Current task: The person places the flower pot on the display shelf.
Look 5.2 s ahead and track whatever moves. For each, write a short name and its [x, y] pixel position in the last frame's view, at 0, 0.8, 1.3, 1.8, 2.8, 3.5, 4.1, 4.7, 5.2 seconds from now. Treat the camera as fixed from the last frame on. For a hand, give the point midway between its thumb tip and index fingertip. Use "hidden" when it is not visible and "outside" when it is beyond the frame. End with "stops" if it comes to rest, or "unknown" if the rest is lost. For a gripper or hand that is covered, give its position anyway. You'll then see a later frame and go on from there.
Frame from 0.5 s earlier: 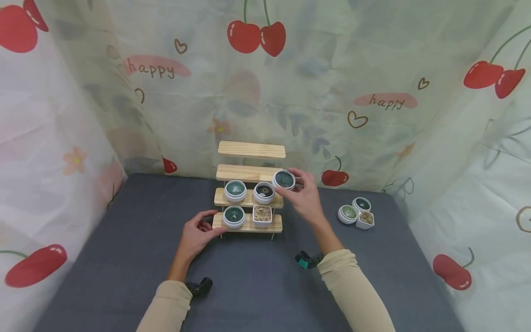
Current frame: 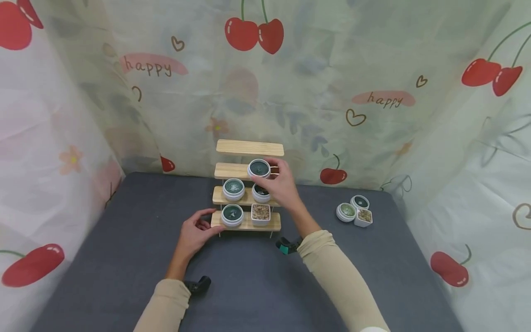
round white pot with dark green top: [259, 171] [237, 164] stops
round white pot with light green top: [346, 212] [346, 212] [346, 212] [346, 212] [346, 212] [346, 212] [345, 211] [337, 214] [331, 204]
right hand: [257, 168] [239, 162] [238, 163] [239, 163] [304, 173] [338, 196] [338, 202] [333, 208] [327, 198]

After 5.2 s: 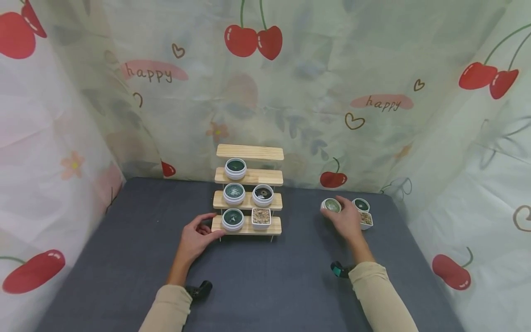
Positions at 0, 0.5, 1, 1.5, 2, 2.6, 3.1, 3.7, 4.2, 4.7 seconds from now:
round white pot with light green top: [331, 207] [315, 192] [296, 181] [278, 170] [268, 169] stops
right hand: [328, 201] [311, 187] [293, 176] [277, 167] [268, 166] [266, 167] [266, 167] [276, 170] [301, 177] [330, 189]

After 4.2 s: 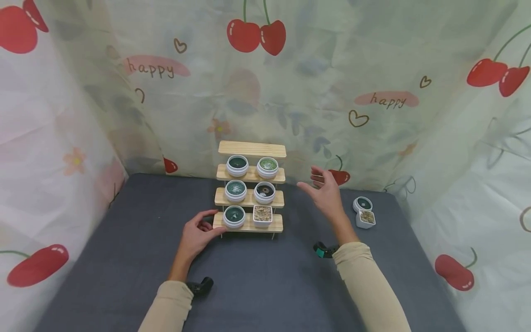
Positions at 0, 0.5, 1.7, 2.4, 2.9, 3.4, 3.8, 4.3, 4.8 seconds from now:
square white pot with pebbles: [366, 219] [366, 219] [366, 218] [366, 219] [366, 218] [362, 205] [346, 186] [310, 164] [278, 149]
right hand: [304, 175] [333, 187] [361, 216] [363, 216] [364, 216] [361, 204] [346, 185] [312, 165] [281, 151]

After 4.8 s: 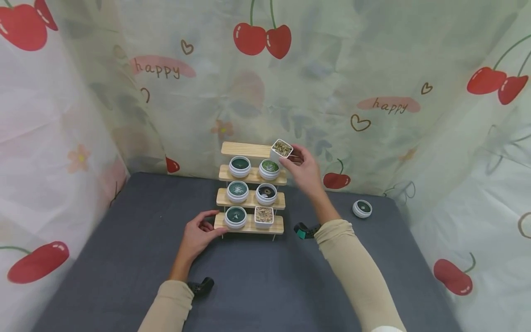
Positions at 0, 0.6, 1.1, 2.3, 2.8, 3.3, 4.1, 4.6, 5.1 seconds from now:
square white pot with pebbles: [281, 150] [255, 140] [244, 139] stops
right hand: [284, 153] [259, 139] [249, 137] [261, 140] [295, 152] [328, 173] [358, 195] [359, 201] [362, 205]

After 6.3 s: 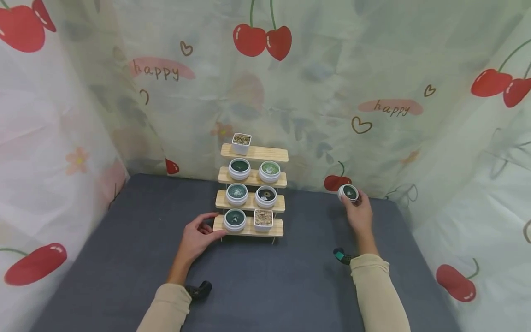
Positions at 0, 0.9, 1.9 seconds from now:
round white pot with dark green top: [348, 195] [301, 157] [275, 145]
right hand: [347, 191] [302, 158] [278, 145]

